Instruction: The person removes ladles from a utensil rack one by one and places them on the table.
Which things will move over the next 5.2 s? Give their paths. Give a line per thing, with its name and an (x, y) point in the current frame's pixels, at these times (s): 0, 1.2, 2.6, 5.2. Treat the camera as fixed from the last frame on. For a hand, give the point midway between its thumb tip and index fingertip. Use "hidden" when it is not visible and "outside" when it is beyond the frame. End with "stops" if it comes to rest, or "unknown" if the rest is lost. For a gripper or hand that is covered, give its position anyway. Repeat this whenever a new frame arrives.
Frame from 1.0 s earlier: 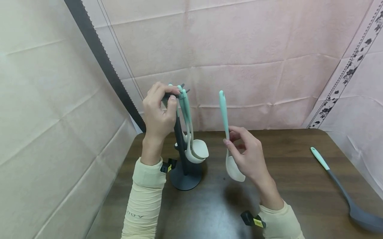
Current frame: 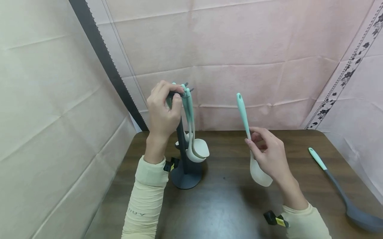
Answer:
white ladle with mint handle: (250, 141) (284, 156) (307, 175) hidden
left hand: (178, 93) (179, 91) (179, 91) (179, 85)
right hand: (246, 135) (282, 148) (306, 165) unknown

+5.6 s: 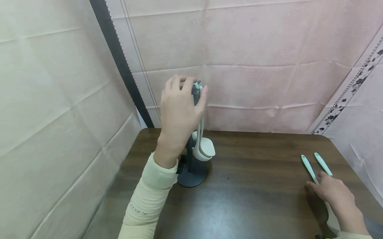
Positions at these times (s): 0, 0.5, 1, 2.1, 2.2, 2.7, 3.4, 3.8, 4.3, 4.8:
dark rotating utensil rack: (189, 145) (190, 156) (189, 155) (185, 134) stops
left hand: (199, 85) (196, 87) (195, 88) (190, 88) (190, 88) (188, 88) stops
right hand: (311, 179) (313, 164) (306, 163) (297, 150) (296, 148) (292, 142) (263, 134) (247, 129) (218, 133) (205, 131)

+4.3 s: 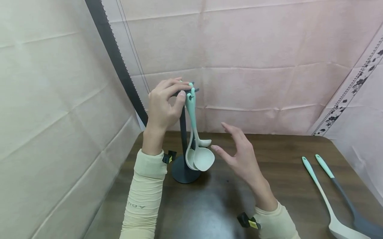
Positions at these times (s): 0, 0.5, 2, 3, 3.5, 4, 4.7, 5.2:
deep white ladle with mint handle: (191, 137) (191, 137) (200, 140) (205, 137) (207, 138) (210, 138) stops
right hand: (217, 136) (204, 134) (198, 142) (200, 142) (201, 142) (203, 143) stops

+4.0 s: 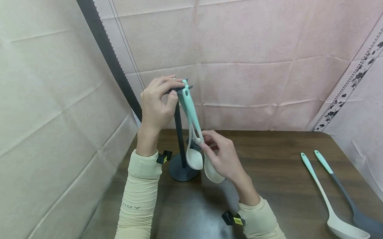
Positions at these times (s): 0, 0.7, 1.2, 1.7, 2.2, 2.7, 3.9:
deep white ladle with mint handle: (200, 136) (202, 136) (203, 136) (205, 136) (205, 135) (206, 136) (222, 133)
right hand: (198, 141) (199, 141) (200, 140) (202, 140) (203, 140) (204, 140) (218, 136)

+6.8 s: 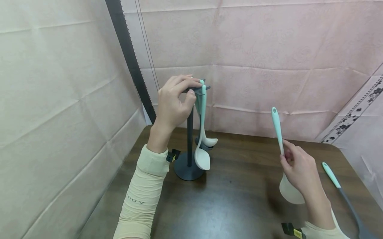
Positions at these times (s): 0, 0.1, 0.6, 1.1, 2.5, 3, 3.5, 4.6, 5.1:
deep white ladle with mint handle: (283, 155) (284, 158) (286, 166) (289, 178) hidden (295, 196) (295, 196) (297, 199) (297, 199)
right hand: (281, 149) (281, 151) (284, 160) (287, 170) unknown

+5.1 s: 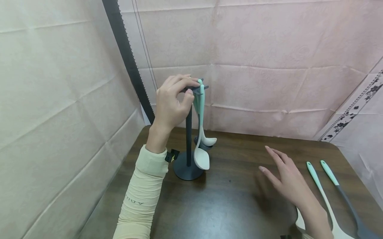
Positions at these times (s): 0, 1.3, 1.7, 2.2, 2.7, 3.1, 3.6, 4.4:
white serving spoon with mint handle: (200, 129) (200, 129) (200, 129) (200, 129) (200, 129) (200, 129) (202, 132) (210, 138)
left hand: (193, 88) (192, 88) (193, 87) (195, 86) (201, 87) stops
right hand: (262, 157) (236, 141) (237, 143) (231, 143) (218, 144) (208, 144) (199, 142) (205, 144)

